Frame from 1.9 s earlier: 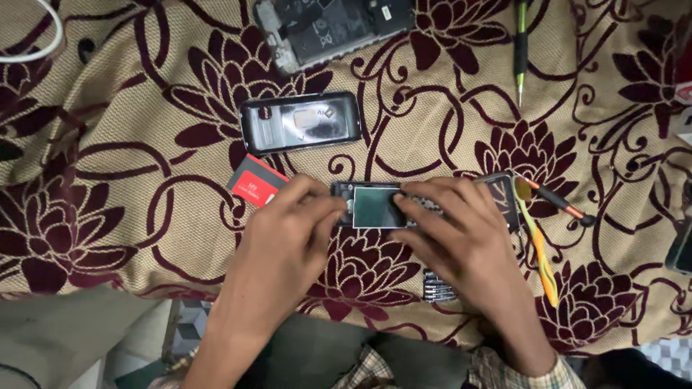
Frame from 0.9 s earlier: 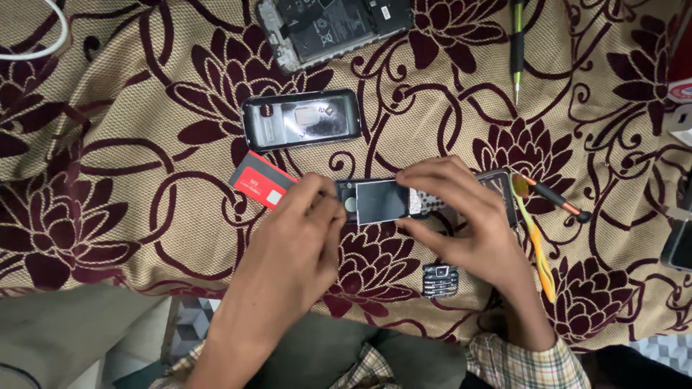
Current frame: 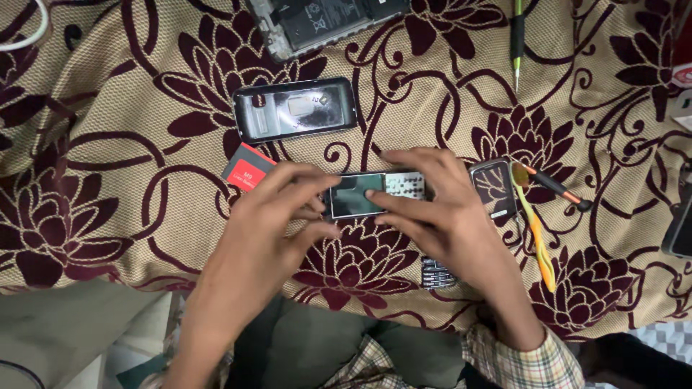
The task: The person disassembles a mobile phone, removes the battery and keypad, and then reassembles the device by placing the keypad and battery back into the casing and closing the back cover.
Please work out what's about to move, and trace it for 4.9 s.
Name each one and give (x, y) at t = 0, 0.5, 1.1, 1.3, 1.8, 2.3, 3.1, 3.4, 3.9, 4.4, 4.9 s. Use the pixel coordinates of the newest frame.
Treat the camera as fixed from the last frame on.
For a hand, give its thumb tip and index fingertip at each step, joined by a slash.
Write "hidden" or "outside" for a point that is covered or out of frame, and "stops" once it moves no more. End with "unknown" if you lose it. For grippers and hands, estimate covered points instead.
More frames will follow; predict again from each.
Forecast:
phone circuit board with screen: (377, 192) (384, 191) (378, 199) (384, 198) (380, 195) (387, 232) (393, 240) (391, 240) (380, 246) (381, 253) (380, 254)
black inner phone frame: (374, 194) (383, 196) (366, 188) (358, 196) (365, 200) (365, 196) (378, 194) (378, 194) (383, 194) (386, 198) (379, 198)
left hand: (333, 229)/(340, 179) (336, 231)/(337, 187) (331, 213)/(326, 182) (335, 212)/(328, 196) (327, 207)/(333, 196) (340, 224)/(344, 203) (341, 232)/(341, 223) (343, 231)/(345, 218) (353, 236)/(365, 221) (343, 247)/(366, 223) (337, 258)/(351, 241)
right hand: (382, 229)/(373, 197) (379, 225)/(384, 168) (381, 221)/(372, 176) (382, 222)/(383, 173) (380, 230)/(377, 168) (389, 233)/(390, 212) (394, 258)/(389, 241) (383, 257)/(386, 245) (387, 265)/(380, 250) (392, 259)/(371, 231) (391, 258)/(382, 234)

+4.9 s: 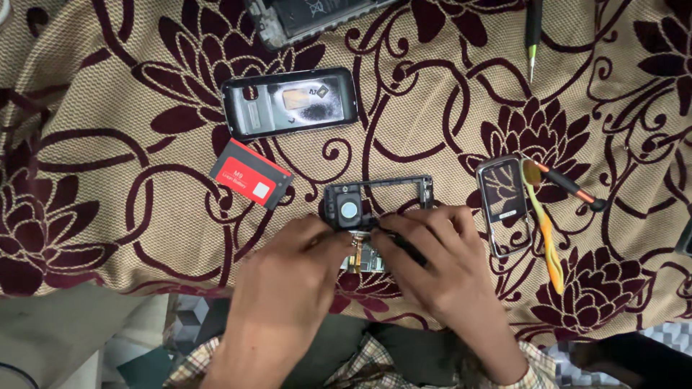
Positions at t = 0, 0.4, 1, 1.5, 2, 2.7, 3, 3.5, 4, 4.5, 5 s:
phone circuit board with screen: (376, 255) (365, 255) (368, 253) (364, 252) (364, 253) (367, 249) (368, 246) (377, 221) (384, 210) (368, 206) (376, 204)
black inner phone frame: (378, 202) (378, 202) (378, 202) (378, 202) (378, 202) (378, 202) (378, 202) (378, 202) (350, 195) (346, 206) (342, 218)
left hand: (331, 259)/(346, 242) (334, 257)/(344, 240) (330, 259)/(343, 237) (350, 249)/(336, 233) (336, 260)/(336, 229) (331, 245)/(329, 232) (324, 244)/(321, 218) (322, 209)/(321, 193) (315, 202)/(323, 184) (304, 201)/(303, 171) (303, 208)/(315, 183)
right hand: (388, 258)/(379, 235) (372, 260)/(371, 237) (381, 243)/(374, 230) (375, 246)/(373, 228) (376, 255)/(363, 229) (361, 268)/(371, 238) (380, 277)/(375, 241) (376, 239)/(381, 198) (380, 231)/(385, 187) (361, 229)/(368, 183) (377, 240)/(377, 186)

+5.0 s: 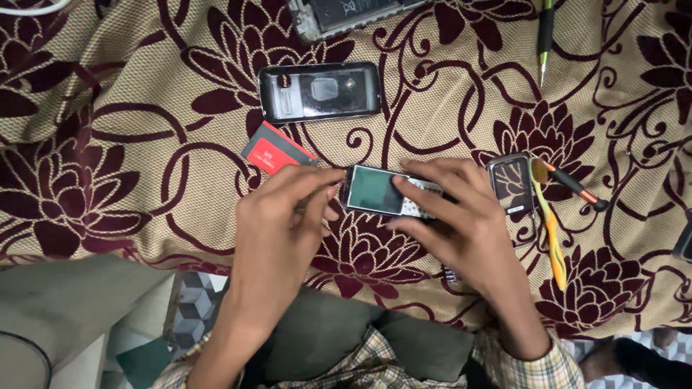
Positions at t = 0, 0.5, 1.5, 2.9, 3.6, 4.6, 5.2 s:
phone circuit board with screen: (394, 193) (399, 198) (403, 218) (398, 206) (404, 201) stops
black inner phone frame: (373, 197) (393, 201) (403, 187) (398, 169) (395, 170) (391, 168) (386, 169)
left hand: (326, 192)/(340, 168) (326, 210)/(351, 170) (345, 205)/(360, 188) (344, 196)/(354, 180) (355, 191)/(357, 177) (355, 195)/(357, 187) (357, 194)/(354, 180)
right hand: (392, 229)/(397, 176) (392, 231)/(401, 172) (403, 244)/(395, 224) (414, 236)/(398, 215) (408, 230)/(396, 194) (423, 224)/(404, 201) (416, 225)/(408, 196)

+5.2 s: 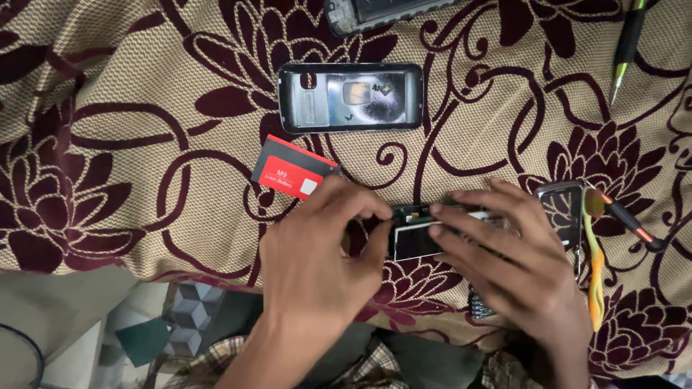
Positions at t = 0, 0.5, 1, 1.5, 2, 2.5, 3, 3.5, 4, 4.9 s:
phone circuit board with screen: (435, 234) (439, 229) (434, 224) (442, 235) (444, 228) (449, 241) (457, 241) (451, 234) (449, 231) (451, 243)
black inner phone frame: (426, 214) (429, 228) (430, 221) (438, 232) (441, 225) (446, 233) (457, 230) (448, 227) (445, 226) (448, 238)
left hand: (383, 226)/(381, 211) (386, 222)/(385, 213) (401, 238)/(398, 200) (407, 242)/(417, 213) (415, 259)/(423, 214) (420, 262)/(419, 212) (419, 262)/(436, 205) (419, 264)/(432, 219) (412, 244)/(417, 187) (410, 254)/(434, 206)
right hand: (443, 260)/(439, 229) (438, 257)/(443, 223) (428, 261)/(433, 221) (485, 245)/(504, 199) (510, 226)/(499, 197) (489, 239)/(491, 211) (500, 236)/(507, 198) (505, 227)/(511, 191) (499, 232)/(509, 196) (454, 239)/(467, 215)

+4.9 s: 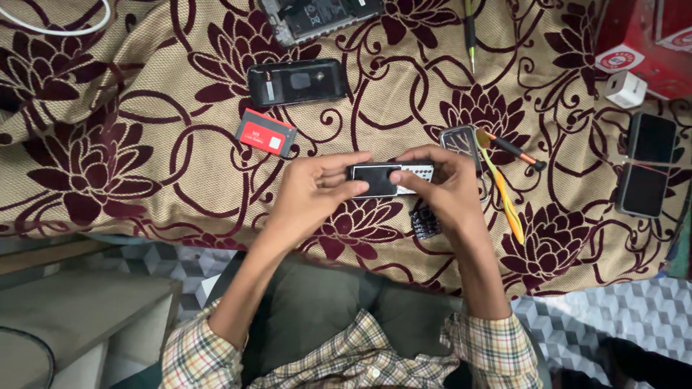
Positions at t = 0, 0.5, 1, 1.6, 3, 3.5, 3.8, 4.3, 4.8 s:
black phone keypad: (425, 221) (425, 221) (425, 221) (425, 221) (414, 175) (409, 179) stops
left hand: (364, 189)/(372, 153) (352, 182)/(370, 159) (342, 172)/(363, 151) (354, 180)/(355, 138) (377, 205)/(373, 179) (396, 215)/(388, 151) (411, 204)/(409, 151) (411, 198)/(412, 150) (411, 198)/(408, 164)
right hand: (395, 180)/(400, 163) (395, 178)/(397, 161) (395, 178)/(398, 159) (390, 175)/(405, 152) (413, 200)/(417, 133) (468, 200)/(475, 162) (465, 215)/(473, 176) (462, 221)/(470, 185) (457, 222)/(463, 192)

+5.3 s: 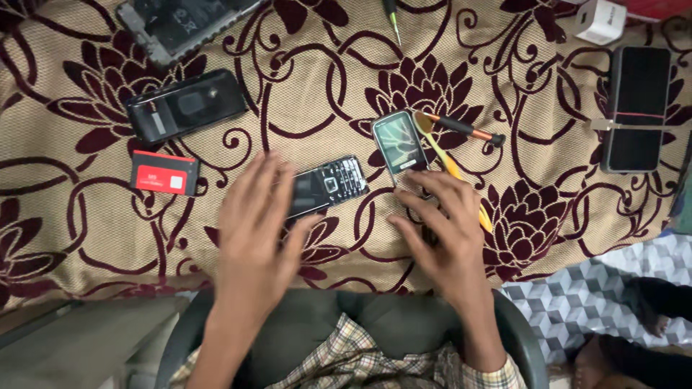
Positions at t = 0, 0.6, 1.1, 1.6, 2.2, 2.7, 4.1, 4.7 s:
phone circuit board with screen: (318, 189) (313, 193) (314, 191) (315, 192) (317, 192) (304, 186) (316, 207) (315, 213)
black inner phone frame: (322, 191) (314, 195) (317, 193) (318, 193) (320, 193) (307, 189) (322, 209) (319, 215)
black phone keypad: (344, 179) (345, 184) (345, 183) (343, 180) (343, 180) (343, 180) (349, 196) (345, 207)
phone front cover with clear window: (403, 155) (403, 155) (403, 155) (401, 158) (394, 165) (333, 216) (325, 204) (321, 211)
left hand: (312, 217)/(287, 169) (288, 227)/(280, 202) (287, 226)/(281, 201) (293, 227)/(283, 195) (291, 228)/(282, 191) (273, 227)/(265, 187) (307, 236)/(291, 191) (343, 241)/(326, 183)
right hand: (392, 219)/(399, 190) (346, 210)/(344, 185) (341, 216)/(331, 164) (398, 209)/(417, 172) (397, 203)/(437, 146) (355, 250)/(366, 186) (361, 215)/(360, 165) (366, 223)/(369, 177)

